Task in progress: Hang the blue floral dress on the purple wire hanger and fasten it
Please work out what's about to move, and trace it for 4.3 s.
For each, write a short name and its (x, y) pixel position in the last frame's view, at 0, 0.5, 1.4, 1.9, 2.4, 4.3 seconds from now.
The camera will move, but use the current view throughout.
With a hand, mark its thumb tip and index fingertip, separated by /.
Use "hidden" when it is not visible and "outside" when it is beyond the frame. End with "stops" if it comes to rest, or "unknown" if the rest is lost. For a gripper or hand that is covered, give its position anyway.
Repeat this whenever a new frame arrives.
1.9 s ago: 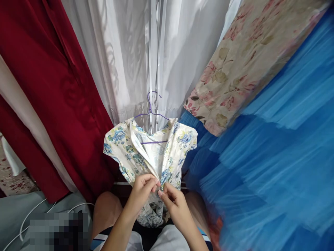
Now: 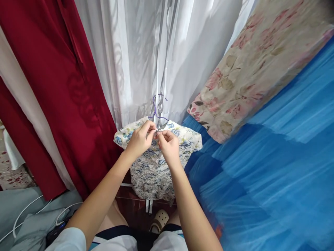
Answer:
blue floral dress: (154, 162) (153, 161) (164, 180) (160, 212) (181, 207) (153, 163)
left hand: (155, 131)/(156, 130) (136, 116)/(132, 117) (143, 152)/(141, 155) (164, 194)/(163, 175) (150, 217)/(149, 217) (136, 118)/(136, 120)
right hand: (158, 132)/(158, 137) (157, 143)/(157, 147) (173, 181)/(177, 188) (165, 198)/(159, 194) (197, 182)/(194, 182) (191, 141)/(179, 142)

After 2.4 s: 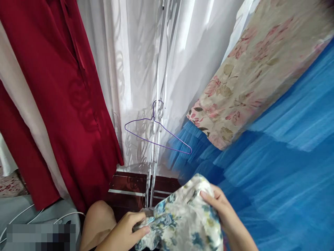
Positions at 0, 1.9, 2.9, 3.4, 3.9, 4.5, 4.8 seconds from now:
blue floral dress: (183, 220) (153, 170) (88, 217) (156, 172) (152, 177) (149, 175) (151, 176)
purple wire hanger: (156, 132) (154, 125) (119, 156) (178, 127) (162, 131) stops
left hand: (150, 231)/(148, 231) (137, 124)/(136, 125) (159, 131)/(146, 146) (138, 142)/(146, 146) (140, 179)/(138, 173) (137, 195)/(133, 186) (142, 199)/(139, 187)
right hand: (199, 192)/(196, 192) (192, 148)/(180, 148) (160, 178)/(164, 147) (198, 157)/(200, 141) (195, 155)/(192, 133) (158, 189)/(156, 197) (159, 192)/(159, 200)

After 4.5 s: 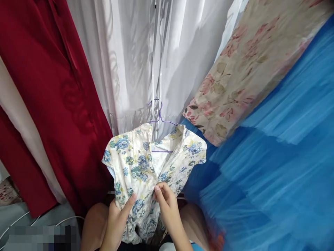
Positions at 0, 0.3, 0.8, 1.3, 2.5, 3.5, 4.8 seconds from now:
blue floral dress: (147, 174) (150, 176) (149, 178) (151, 180) (159, 175) (163, 172) (164, 175)
left hand: (136, 195)/(132, 186) (141, 199)/(137, 187) (139, 206)/(135, 191) (143, 203)/(136, 188) (160, 205)/(167, 200) (163, 200)/(165, 201) (161, 144)/(161, 145)
right hand: (157, 187)/(155, 195) (158, 191)/(158, 198) (160, 194)/(160, 201) (169, 191)/(169, 197) (164, 200)/(166, 211) (168, 209)/(168, 198) (168, 210)/(172, 217)

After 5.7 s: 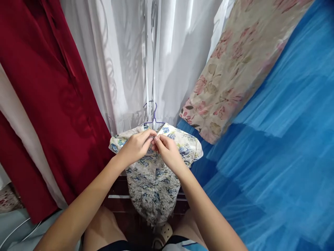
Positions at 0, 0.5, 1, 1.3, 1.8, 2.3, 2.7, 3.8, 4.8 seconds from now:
blue floral dress: (154, 171) (154, 157) (159, 180) (165, 194) (147, 225) (172, 212) (153, 196) (156, 171) (153, 175)
left hand: (152, 140)/(158, 138) (114, 127)/(117, 124) (123, 150)/(123, 148) (146, 176)/(151, 175) (158, 185)/(156, 175) unknown
right hand: (154, 137)/(153, 145) (157, 157)/(162, 166) (167, 182)/(170, 187) (179, 196)/(181, 200) (151, 205)/(145, 200) (187, 175)/(185, 181) (176, 172)/(170, 161) (196, 144)/(193, 135) (196, 136)/(183, 137)

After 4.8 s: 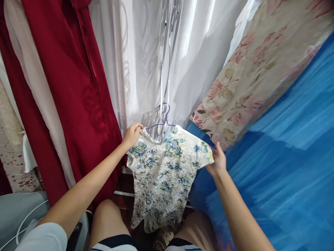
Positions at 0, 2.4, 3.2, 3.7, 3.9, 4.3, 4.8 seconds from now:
blue floral dress: (162, 174) (149, 178) (150, 174) (154, 170) (155, 168) (156, 168) (159, 167)
purple wire hanger: (165, 128) (158, 128) stops
left hand: (140, 128)/(143, 129) (138, 195)/(144, 188) (136, 190)/(131, 183) (160, 201)/(160, 208) (159, 202)/(160, 207) (157, 205)/(161, 205) (162, 136)/(165, 137)
right hand: (208, 140)/(194, 141) (164, 192)/(166, 195) (161, 196)/(165, 207) (163, 186)/(166, 197) (164, 157)/(166, 166) (164, 133)/(164, 140) (163, 139)/(165, 145)

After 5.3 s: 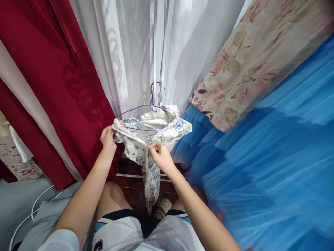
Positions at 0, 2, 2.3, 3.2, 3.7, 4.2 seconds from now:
blue floral dress: (151, 143) (151, 154) (147, 140) (152, 151) (92, 190) (144, 160)
purple wire hanger: (150, 114) (150, 114) (150, 114) (134, 99) (95, 141) (168, 116)
left hand: (111, 126)/(112, 126) (121, 134)/(119, 136) (121, 109)/(125, 108) (128, 111)/(130, 111) (138, 133)/(136, 124) unknown
right hand: (150, 147)/(153, 152) (167, 119)/(163, 115) (167, 118)/(165, 117) (178, 104)/(180, 112) (155, 156)/(152, 126) (184, 147)/(191, 124)

